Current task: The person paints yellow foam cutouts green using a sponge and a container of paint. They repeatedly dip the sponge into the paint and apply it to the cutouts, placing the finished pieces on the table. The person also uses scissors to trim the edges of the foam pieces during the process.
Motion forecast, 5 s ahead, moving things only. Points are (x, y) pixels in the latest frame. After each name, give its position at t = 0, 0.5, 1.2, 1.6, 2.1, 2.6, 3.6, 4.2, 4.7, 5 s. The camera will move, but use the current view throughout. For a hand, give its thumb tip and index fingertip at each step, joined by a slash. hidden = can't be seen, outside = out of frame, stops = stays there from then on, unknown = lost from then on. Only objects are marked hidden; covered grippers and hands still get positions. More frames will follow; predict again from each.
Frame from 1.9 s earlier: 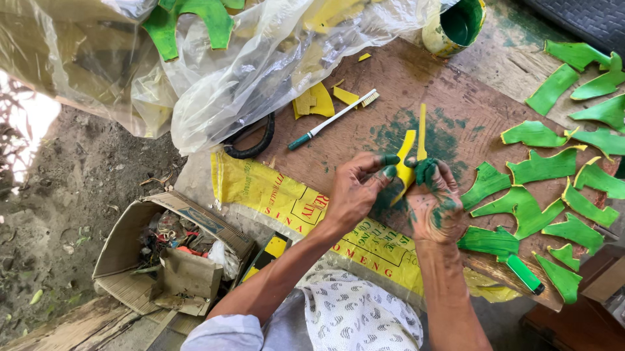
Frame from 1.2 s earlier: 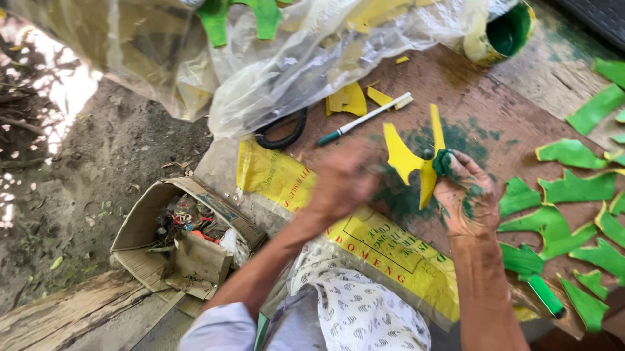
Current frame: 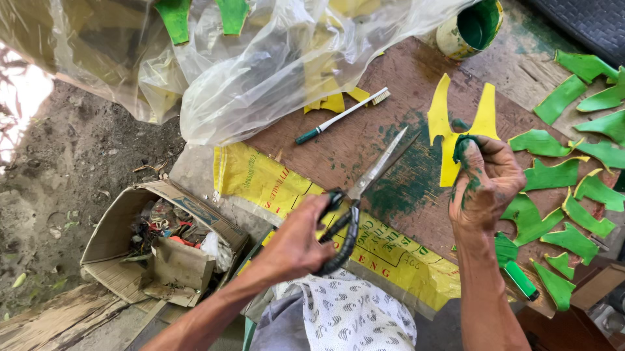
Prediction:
black-handled scissors: (354, 197) (392, 201) (388, 194) (395, 191) (393, 195) (364, 201) (286, 114) stops
green paint-soaked sponge: (464, 148) (446, 155) (436, 152) (433, 156) (427, 162) (423, 166) (441, 146) (437, 140) (440, 138) (443, 137)
large two-pronged foam cutout: (459, 135) (453, 134) (446, 130) (448, 131) (445, 135) (437, 143) (409, 166) (416, 159) (383, 169) (401, 170)
left hand: (333, 246)/(340, 206) (376, 249)/(379, 209) (389, 241)/(379, 206) (386, 242)/(381, 199) (388, 246)/(387, 212) (368, 238)/(369, 221) (359, 190)/(372, 179) (407, 207)/(416, 172) (435, 210)/(426, 157) (425, 239)/(407, 224)
right hand: (470, 143)/(476, 138) (449, 153)/(456, 147) (437, 152)/(445, 145) (435, 155)/(442, 150) (431, 163)/(437, 158) (423, 167)/(431, 158) (449, 146)/(452, 139) (441, 138)/(442, 133) (446, 135)/(446, 130) (451, 133)/(451, 130)

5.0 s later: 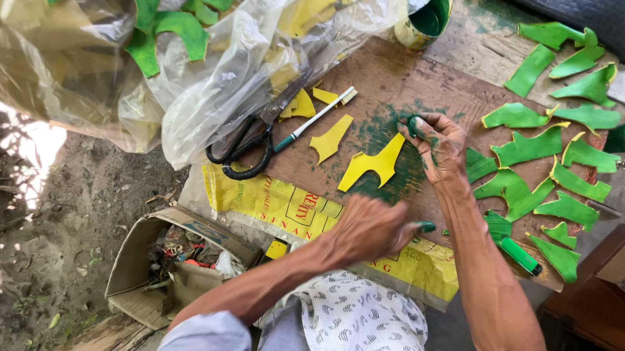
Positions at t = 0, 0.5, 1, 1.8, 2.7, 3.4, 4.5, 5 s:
green paint-soaked sponge: (414, 125) (387, 141) (389, 144) (406, 130) (400, 143) (382, 161) (379, 152) (389, 150)
large two-pronged foam cutout: (376, 163) (380, 165) (376, 166) (368, 161) (366, 169) (389, 140) (390, 134) (385, 141)
left hand: (409, 227)/(390, 214) (378, 213)/(365, 166) (374, 223)/(361, 175) (401, 222)/(395, 174) (332, 205)/(332, 194) (344, 167)/(344, 158) (355, 172)/(347, 146) (363, 171)/(348, 146)
right hand: (420, 120)/(421, 117) (388, 140)/(391, 136) (391, 141)/(393, 137) (431, 140)/(414, 128) (406, 141)/(406, 134) (368, 166)/(371, 157) (369, 151)/(370, 145) (373, 148)/(376, 146)

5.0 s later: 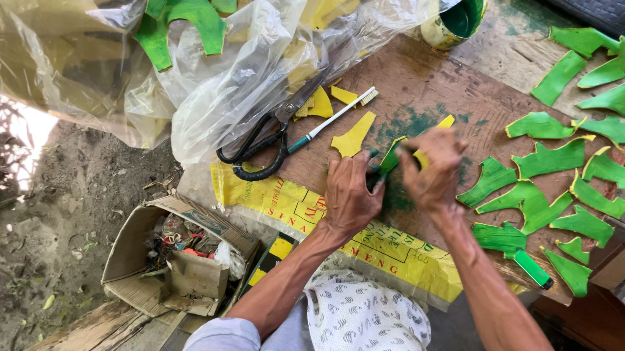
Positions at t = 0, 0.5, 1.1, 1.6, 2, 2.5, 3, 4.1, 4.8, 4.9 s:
green paint-soaked sponge: (412, 156) (423, 154) (435, 152) (413, 173) (416, 149) (443, 139) (420, 174) (412, 172) (429, 170) (417, 174)
large two-pronged foam cutout: (408, 146) (408, 149) (408, 150) (417, 144) (408, 148) (408, 148) (394, 159) (391, 158) stops
left hand: (383, 177)/(371, 151) (385, 182)/(374, 159) (383, 180)/(374, 160) (370, 182)/(367, 154) (361, 179)/(358, 153) (379, 189)/(369, 153) (365, 191)/(361, 165) (364, 189)/(356, 174) stops
right hand: (395, 153)/(399, 151) (406, 140)/(415, 139) (423, 139)/(430, 140) (399, 170)/(404, 164) (405, 134)/(410, 135) (429, 124)/(437, 126) (405, 169)/(412, 165) (407, 158)/(414, 159) (420, 151)/(424, 151) (412, 167)/(416, 168)

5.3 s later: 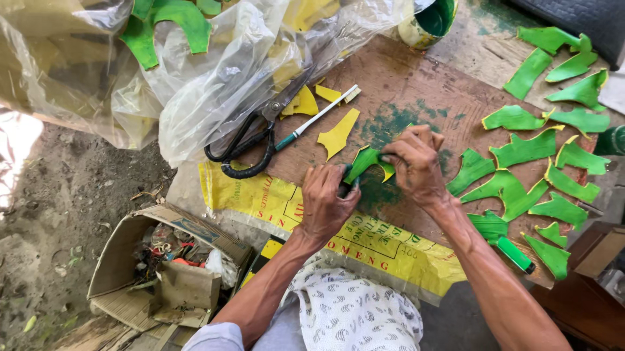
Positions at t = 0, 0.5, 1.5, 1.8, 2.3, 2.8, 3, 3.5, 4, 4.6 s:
green paint-soaked sponge: (391, 159) (411, 167) (423, 159) (430, 133) (434, 136) (460, 147) (441, 179) (403, 176) (373, 190) (376, 187)
large two-pronged foam cutout: (375, 159) (380, 156) (384, 160) (382, 159) (384, 160) (413, 164) (417, 159) (392, 159) stops
left hand: (355, 186)/(347, 169) (356, 184)/(346, 171) (354, 186)/(346, 171) (354, 188)/(346, 174) (353, 185)/(346, 171) (409, 124)/(440, 110) (386, 157)/(397, 120) (372, 209)/(362, 183) (353, 199)/(338, 165) (363, 194)/(351, 171)
right hand: (387, 156)/(387, 154) (395, 172)/(398, 170) (406, 160)/(410, 162) (414, 134)/(418, 143) (440, 134)/(444, 135) (461, 143)/(464, 140) (440, 174)/(442, 169) (396, 181)/(400, 173) (363, 187)/(366, 179) (369, 173)/(374, 169)

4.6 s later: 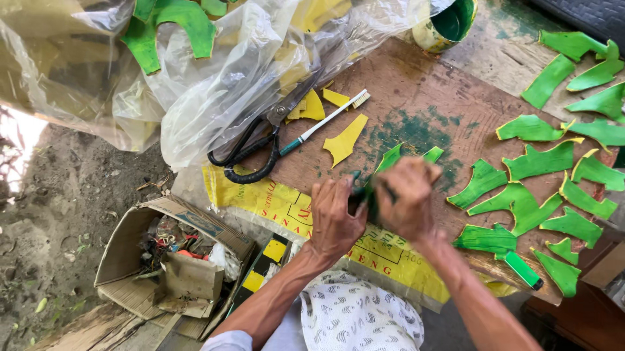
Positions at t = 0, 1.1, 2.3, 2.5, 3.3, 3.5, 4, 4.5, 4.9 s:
green paint-soaked sponge: (381, 191) (418, 174) (418, 168) (432, 164) (404, 164) (428, 132) (517, 153) (552, 207) (527, 206)
large two-pronged foam cutout: (395, 160) (398, 164) (395, 162) (396, 165) (384, 167) (393, 162) (407, 165) (460, 125) (489, 101)
left hand: (367, 198)/(355, 175) (366, 199)/(360, 175) (364, 197)/(356, 175) (364, 199)/(357, 176) (365, 197)/(357, 175) (365, 196)/(356, 176) (372, 201)/(366, 171) (430, 151)/(427, 123) (466, 131)/(465, 105)
right hand: (374, 176)/(379, 173) (420, 165)/(426, 165) (429, 164)/(419, 169) (419, 159)/(423, 155) (398, 152)/(401, 151) (406, 133)/(409, 136) (519, 157)/(528, 154) (546, 203)/(555, 206) (523, 206)/(533, 205)

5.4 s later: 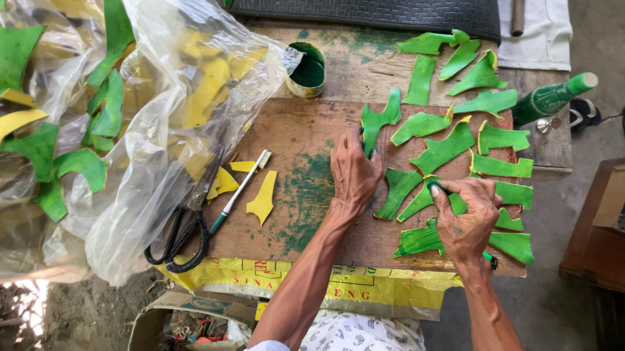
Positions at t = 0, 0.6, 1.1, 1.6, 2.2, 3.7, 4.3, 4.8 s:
green paint-soaked sponge: (435, 186) (428, 180) (388, 193) (349, 192) (315, 189) (329, 184) (298, 227) (295, 222)
small yellow foam cutout: (263, 200) (267, 178) (287, 196) (284, 198) (285, 208) (292, 204) (287, 210) (285, 206)
left hand: (371, 152)/(360, 132) (295, 202)/(274, 184) (275, 196)/(278, 191) (304, 231)/(278, 209) (285, 233)/(264, 213) (322, 243)/(290, 196) (283, 243)/(266, 228) (266, 239)/(249, 223)
right hand: (433, 188)/(441, 184) (424, 184)/(433, 175) (385, 192)/(392, 186) (349, 192)/(353, 185) (311, 184)/(311, 178) (329, 181)/(332, 177) (291, 224)/(290, 219) (290, 224)/(287, 219)

